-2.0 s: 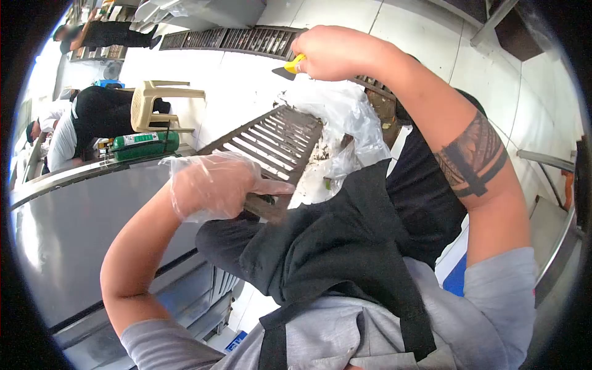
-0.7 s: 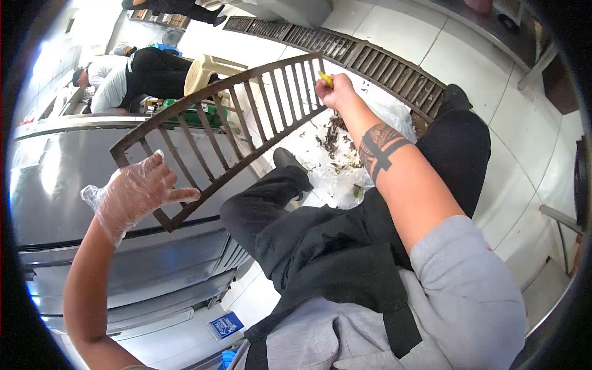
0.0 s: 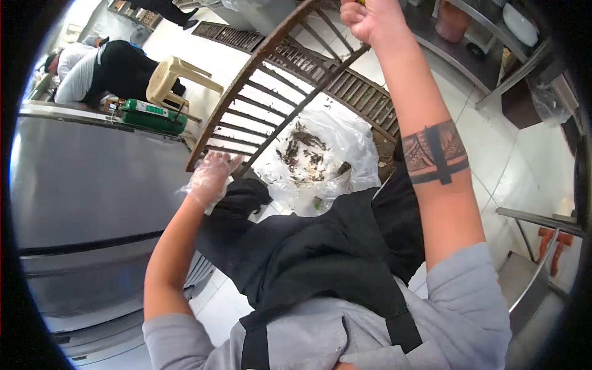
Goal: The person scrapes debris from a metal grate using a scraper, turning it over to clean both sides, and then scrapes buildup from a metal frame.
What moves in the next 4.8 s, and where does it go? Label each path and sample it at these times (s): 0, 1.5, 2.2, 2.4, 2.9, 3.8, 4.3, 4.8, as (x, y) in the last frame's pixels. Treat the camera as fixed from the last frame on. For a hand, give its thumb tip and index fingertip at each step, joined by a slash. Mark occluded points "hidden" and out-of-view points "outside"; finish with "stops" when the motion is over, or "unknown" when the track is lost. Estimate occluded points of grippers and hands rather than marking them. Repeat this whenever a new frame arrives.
rusty metal drain grate: (273, 92) (259, 116) (243, 130) (245, 135) (235, 148) (240, 148) (232, 149) (229, 149)
yellow-handled scraper: (361, 3) (240, 130) (315, 139) (298, 127) (250, 115) (256, 123) (252, 123) (231, 127)
left hand: (218, 177)/(239, 156) (251, 146)/(236, 127) (190, 115)/(205, 113) (193, 118)/(206, 119) (182, 132)/(195, 137) (195, 132)/(202, 131) (187, 131)/(200, 137) (184, 128)/(196, 140)
right hand: outside (245, 130)/(251, 148) (316, 158)/(319, 145) (302, 142)/(300, 117) (264, 121)/(251, 107) (268, 124)/(257, 113) (265, 124)/(249, 113) (242, 123)/(228, 119)

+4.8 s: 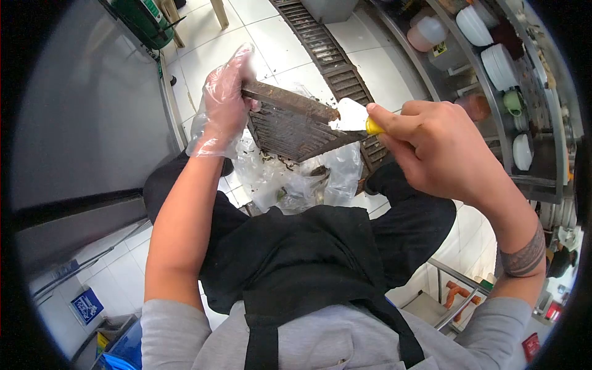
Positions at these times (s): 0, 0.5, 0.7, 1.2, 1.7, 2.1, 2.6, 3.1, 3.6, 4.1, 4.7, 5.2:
yellow-handled scraper: (369, 123) (353, 116) (379, 130) (357, 117) (315, 97) (308, 91) (290, 88) (310, 92) (309, 97) (333, 107) (351, 120) (377, 122)
left hand: (243, 52)/(246, 80) (240, 45)/(248, 78) (239, 41)/(250, 76) (240, 37)/(257, 75) (240, 33)/(257, 68) (247, 35)/(262, 76) (223, 37)/(255, 85) (216, 37)/(260, 84) (222, 38)/(275, 69) (226, 42)/(273, 70) (238, 41)/(267, 82) (248, 41)/(276, 70)
right hand: (396, 136)/(376, 113) (380, 131)/(373, 119) (400, 141)/(397, 132) (372, 130)/(364, 112) (344, 108)/(334, 92) (335, 103)/(332, 91) (317, 94)/(316, 85) (347, 106)/(344, 97) (340, 108)/(334, 93) (363, 120)/(363, 116) (371, 126)/(356, 106) (404, 130)/(393, 118)

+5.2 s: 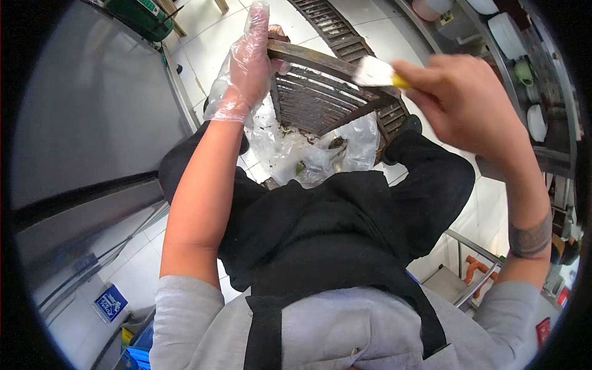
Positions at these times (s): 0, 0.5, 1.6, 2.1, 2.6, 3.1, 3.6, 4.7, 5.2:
rusty metal drain grate: (321, 92) (326, 90) (350, 108) (315, 100) (314, 112) (312, 109) (308, 103) (295, 94) (293, 90)
yellow-handled scraper: (393, 78) (435, 95) (416, 119) (404, 143) (378, 153) (361, 146) (349, 143) (322, 101) (319, 101)
left hand: (253, 10)/(284, 37) (258, 9)/(283, 37) (302, 46)/(300, 53) (276, 12)/(282, 20) (251, 41)/(268, 36) (269, 45)/(280, 51) (263, 45)/(272, 51) stops
right hand: (421, 85)/(409, 74) (455, 106)/(443, 86) (418, 136)/(422, 113) (411, 157)/(410, 137) (392, 168)/(384, 143) (384, 165)/(369, 139) (375, 168)/(361, 138) (346, 135)/(330, 99) (343, 129)/(329, 101)

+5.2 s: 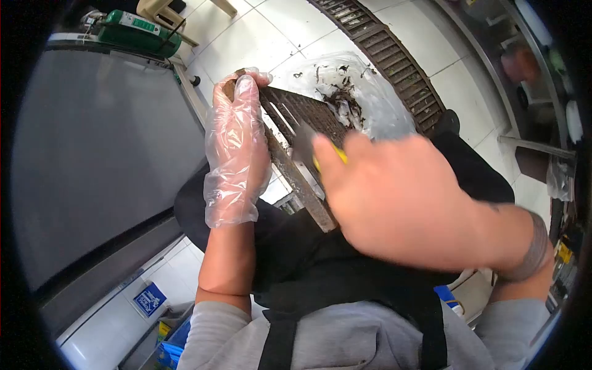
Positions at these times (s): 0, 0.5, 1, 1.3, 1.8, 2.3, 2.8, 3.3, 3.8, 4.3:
rusty metal drain grate: (291, 129) (284, 131) (281, 139) (280, 141) (297, 149) (287, 151) (298, 147) (295, 158) (305, 161) (313, 147)
yellow-handled scraper: (316, 153) (306, 155) (285, 112) (275, 109) (291, 106) (288, 109) (308, 118) (289, 108) (295, 112) (307, 91)
left hand: (245, 81)/(255, 80) (237, 81)/(250, 80) (248, 79)/(265, 79) (243, 81)/(262, 80) (236, 81)/(258, 72) (229, 85)/(260, 76) (232, 85)/(262, 76) (235, 82)/(260, 78) (240, 80)/(262, 80) (251, 62)/(278, 63)
right hand: (347, 189)/(330, 150) (327, 191)/(306, 149) (313, 150)/(295, 111) (307, 132)/(301, 107) (318, 128)/(308, 101) (313, 133)/(317, 119) (329, 140)/(324, 112) (311, 126)/(303, 98) (311, 132)/(305, 100) (323, 113)/(318, 84)

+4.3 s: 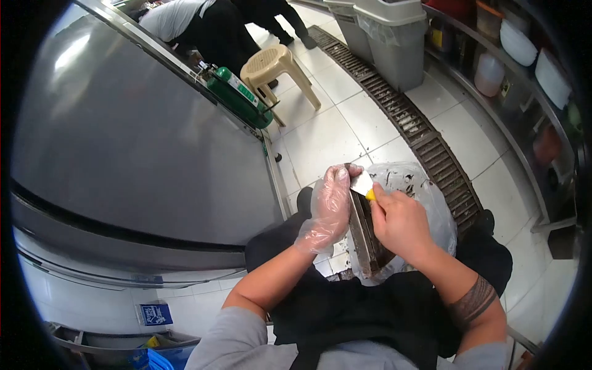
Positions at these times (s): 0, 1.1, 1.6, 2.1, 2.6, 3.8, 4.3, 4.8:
rusty metal drain grate: (366, 227) (356, 227) (354, 227) (358, 230) (358, 234) (364, 238) (368, 234) (362, 232)
yellow-handled scraper: (369, 192) (367, 200) (361, 196) (358, 202) (361, 200) (353, 192) (353, 185) (365, 195)
left hand: (341, 169)/(355, 171) (323, 175)/(339, 169) (325, 177)/(343, 175) (327, 178)/(347, 176) (325, 178)/(341, 174) (328, 179)/(343, 178) (326, 176)/(338, 178) (325, 179)/(339, 175)
right hand: (376, 207)/(376, 189) (374, 215)/(374, 196) (368, 211)/(367, 192) (361, 217)/(364, 197) (365, 213)/(370, 206) (355, 199)/(356, 196) (354, 190)/(354, 197) (369, 201)/(373, 200)

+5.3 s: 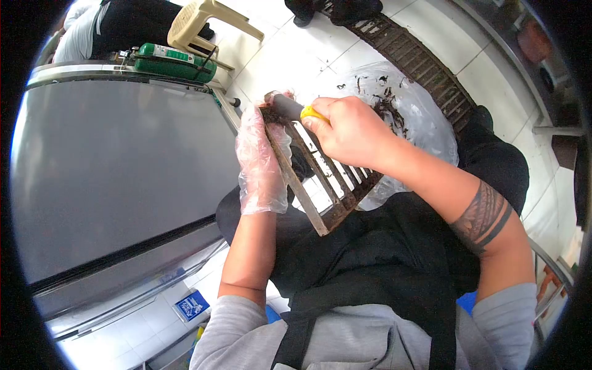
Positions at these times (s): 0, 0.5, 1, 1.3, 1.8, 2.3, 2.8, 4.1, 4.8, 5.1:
yellow-handled scraper: (304, 113) (307, 120) (306, 119) (304, 118) (293, 117) (314, 103) (304, 104) (299, 103) (305, 104) (306, 108)
left hand: (252, 107)/(274, 99) (254, 105)/(279, 96) (253, 105)/(274, 95) (254, 106)/(273, 96) (253, 104)/(269, 91) (251, 101)/(263, 79) (258, 102)/(269, 77) (258, 94)/(275, 74) (261, 100)/(271, 88) (261, 100)/(270, 90)
right hand: (309, 121)/(317, 121) (306, 124)/(311, 141) (307, 124)/(318, 130) (304, 124)/(316, 134) (295, 122)/(306, 135) (323, 113)/(327, 108) (313, 116)/(318, 114) (300, 111)/(302, 109) (299, 115)/(307, 111) (298, 119)/(314, 122)

